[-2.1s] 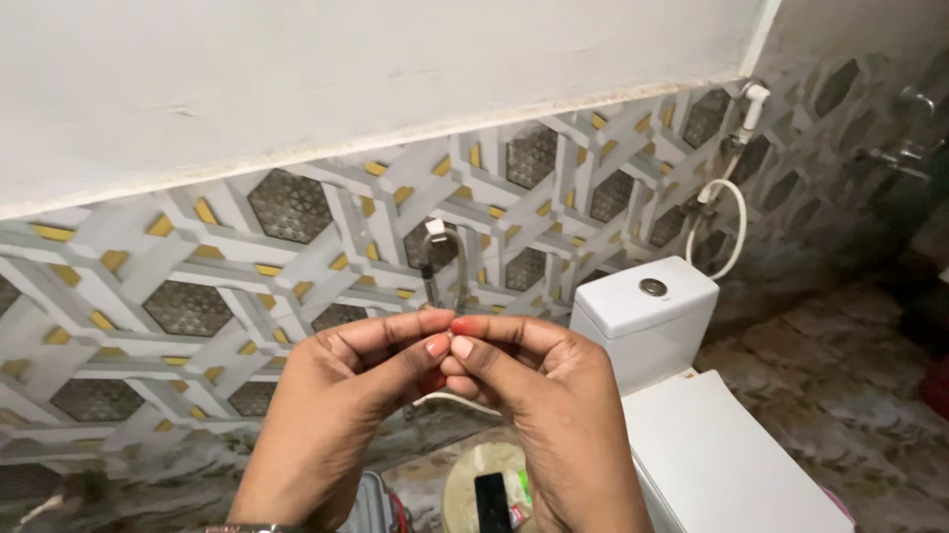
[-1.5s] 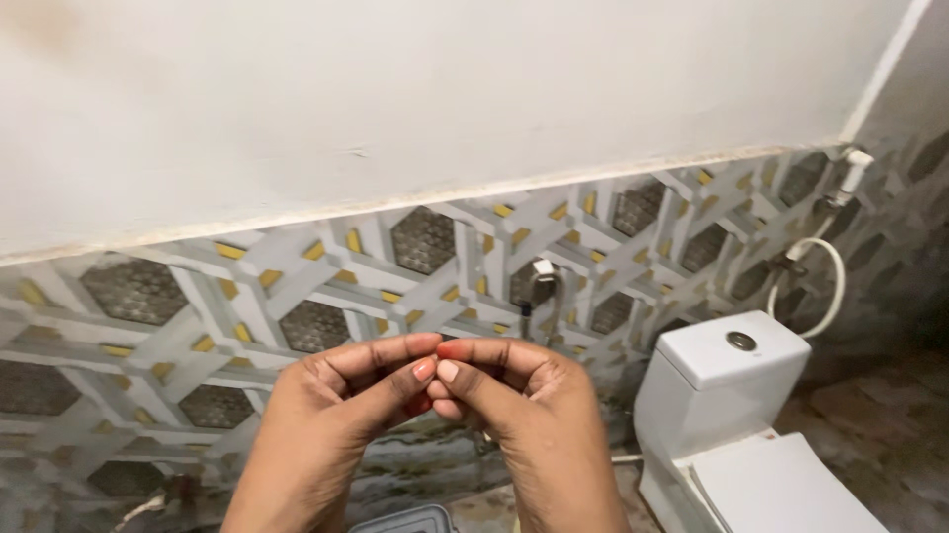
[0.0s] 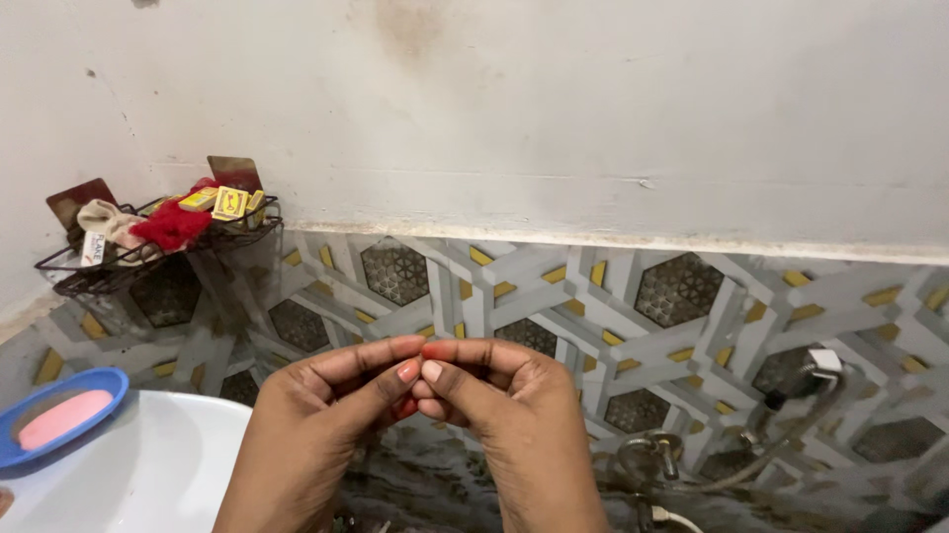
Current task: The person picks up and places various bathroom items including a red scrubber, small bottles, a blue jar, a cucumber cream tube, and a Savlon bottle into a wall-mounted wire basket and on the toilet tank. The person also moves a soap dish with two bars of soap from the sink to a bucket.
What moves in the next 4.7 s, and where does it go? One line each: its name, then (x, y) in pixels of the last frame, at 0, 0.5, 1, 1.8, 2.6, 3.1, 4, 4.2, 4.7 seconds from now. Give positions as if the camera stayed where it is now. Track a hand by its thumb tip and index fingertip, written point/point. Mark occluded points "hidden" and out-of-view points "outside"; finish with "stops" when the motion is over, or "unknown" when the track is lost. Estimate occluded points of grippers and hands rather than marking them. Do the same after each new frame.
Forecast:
left hand: (401, 364)/(415, 349) (411, 330)/(408, 314) (349, 312)/(358, 304) (234, 307)/(253, 302) (222, 310)/(243, 298) (238, 301)/(250, 295) (210, 252)/(190, 232) (197, 245)/(163, 218) (169, 222)/(142, 204)
right hand: (439, 362)/(430, 354) (438, 313)/(428, 312) (373, 297)/(365, 298) (262, 300)/(263, 297) (240, 293)/(246, 295) (266, 271)/(271, 273) (272, 231)/(277, 228) (270, 228)/(274, 225) (246, 211)/(255, 207)

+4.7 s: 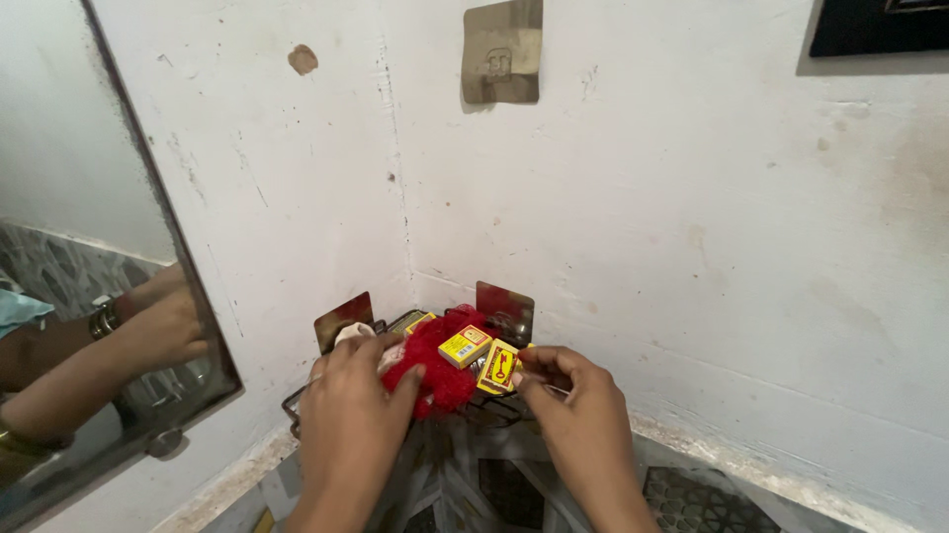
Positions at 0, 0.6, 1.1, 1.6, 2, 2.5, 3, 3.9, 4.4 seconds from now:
red mesh scrubber: (434, 363) (434, 363) (434, 363) (441, 353) (443, 349) (435, 347) (434, 342) (422, 325) (412, 380)
left hand: (418, 370)/(393, 334) (461, 363)/(409, 331) (472, 365)/(424, 330) (488, 386)/(429, 343) (480, 405)/(432, 345) (450, 390)/(427, 346) (427, 379)/(409, 352) (392, 338)/(384, 313) (382, 399)/(372, 377)
right hand: (518, 375)/(525, 360) (501, 375)/(522, 334) (486, 393)/(515, 326) (491, 388)/(513, 332) (500, 394)/(520, 325) (498, 388)/(523, 327) (494, 390)/(514, 334) (485, 406)/(502, 343) (468, 399)/(486, 348)

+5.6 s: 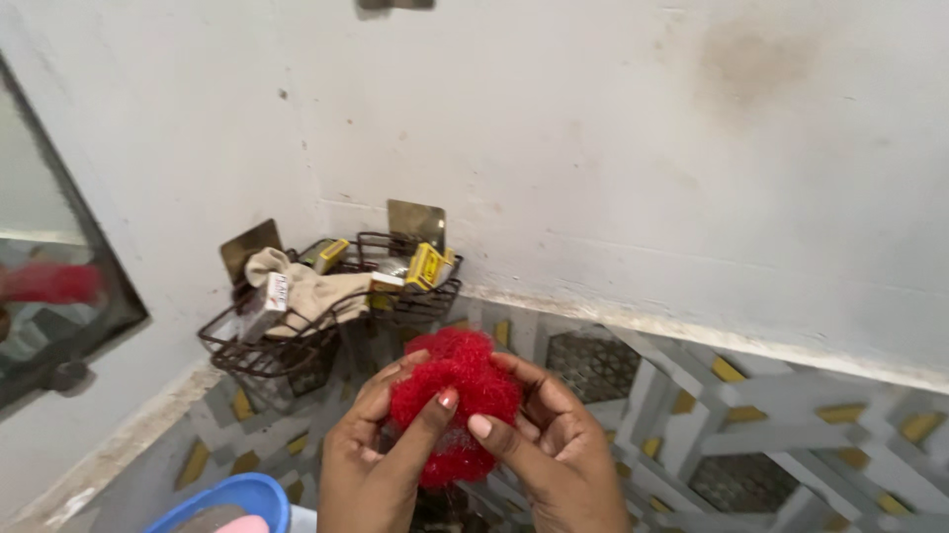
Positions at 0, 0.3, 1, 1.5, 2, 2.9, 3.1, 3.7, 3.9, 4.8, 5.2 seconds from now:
red mesh scrubber: (454, 403) (538, 443) outside outside outside outside outside outside outside stops
left hand: (445, 395)/(438, 367) (534, 426)/(523, 405) outside outside outside outside outside outside outside outside outside
right hand: (481, 413)/(496, 356) (578, 444)/(583, 393) outside outside outside outside outside outside outside outside outside

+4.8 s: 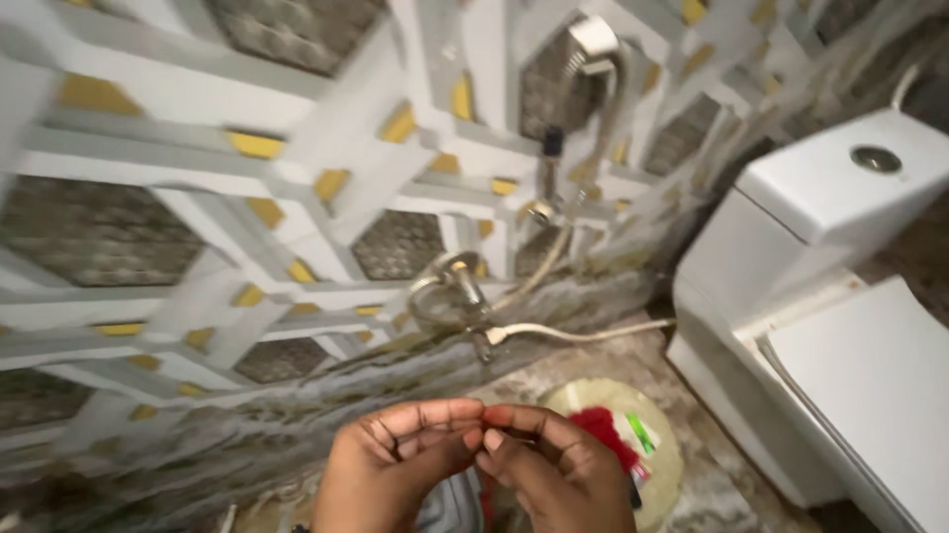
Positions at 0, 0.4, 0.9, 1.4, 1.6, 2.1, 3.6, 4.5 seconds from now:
left hand: (464, 444)/(472, 412) (209, 470)/(238, 416) outside unknown
right hand: (499, 438)/(489, 416) (274, 456)/(275, 434) outside unknown

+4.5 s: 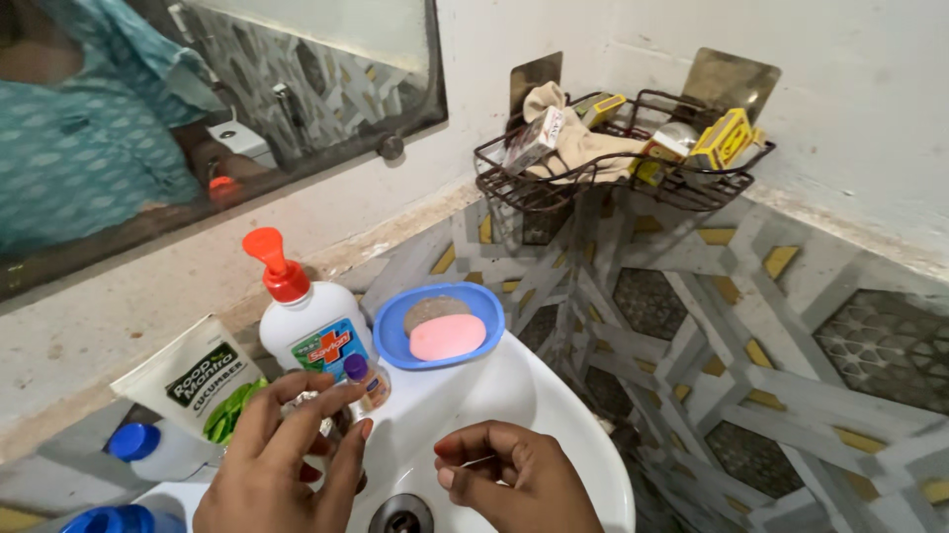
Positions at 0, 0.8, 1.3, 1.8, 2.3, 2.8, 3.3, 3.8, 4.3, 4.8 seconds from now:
small orange bottle with purple cap: (368, 383) (368, 383) (366, 386) (364, 384) (369, 369) (483, 384) (539, 346) (565, 264) (641, 139) (669, 63)
left hand: (363, 438)/(356, 386) (370, 387)/(357, 349) (358, 389)/(347, 343) (362, 385)/(345, 360) (355, 371)/(346, 332) (458, 360)/(464, 328) (508, 359)/(507, 322) (537, 290)/(536, 255) (571, 185)/(568, 165) (550, 187)/(540, 144)
right hand: (446, 475)/(441, 452) (441, 479)/(439, 461) (445, 481)/(443, 459) (441, 482)/(441, 462) (452, 457)/(453, 439) (490, 419)/(493, 387) (554, 374)/(550, 350) (590, 284)/(582, 262) (627, 165)/(645, 123) (657, 87)/(692, 35)

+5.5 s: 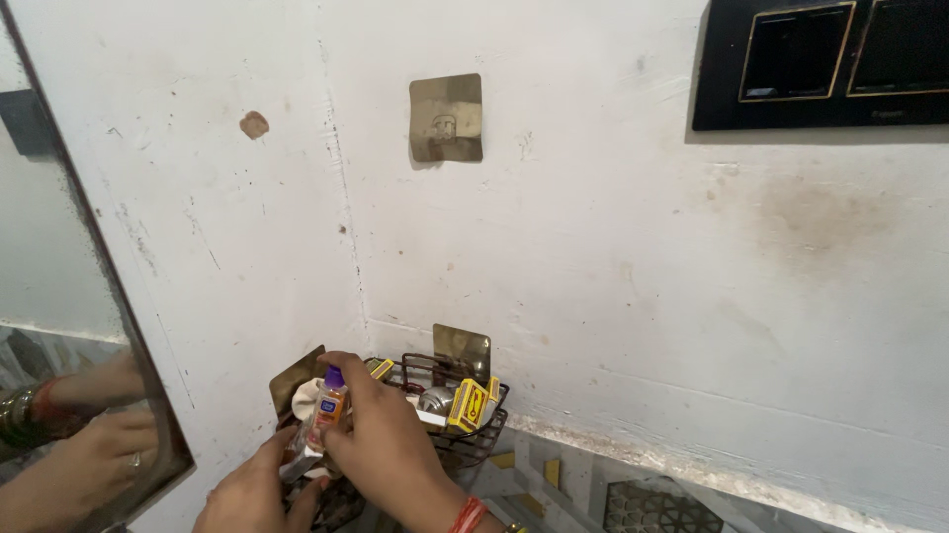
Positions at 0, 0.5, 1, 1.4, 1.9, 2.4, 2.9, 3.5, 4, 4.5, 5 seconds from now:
small orange bottle with purple cap: (328, 409) (333, 420) (335, 435) (321, 463) (316, 468) (310, 477) stops
left hand: (324, 485)/(288, 428) (297, 479)/(278, 434) (297, 456)/(277, 437) (291, 468)/(278, 443) (298, 480)/(280, 451) (289, 498)/(271, 453) (290, 523)/(269, 481) outside outside outside outside
right hand: (327, 430)/(328, 360) (334, 446)/(335, 368) (326, 459)/(331, 384) (327, 473)/(321, 427) (328, 477)/(311, 427) (323, 488)/(323, 426) (328, 503)/(337, 437) outside outside outside outside

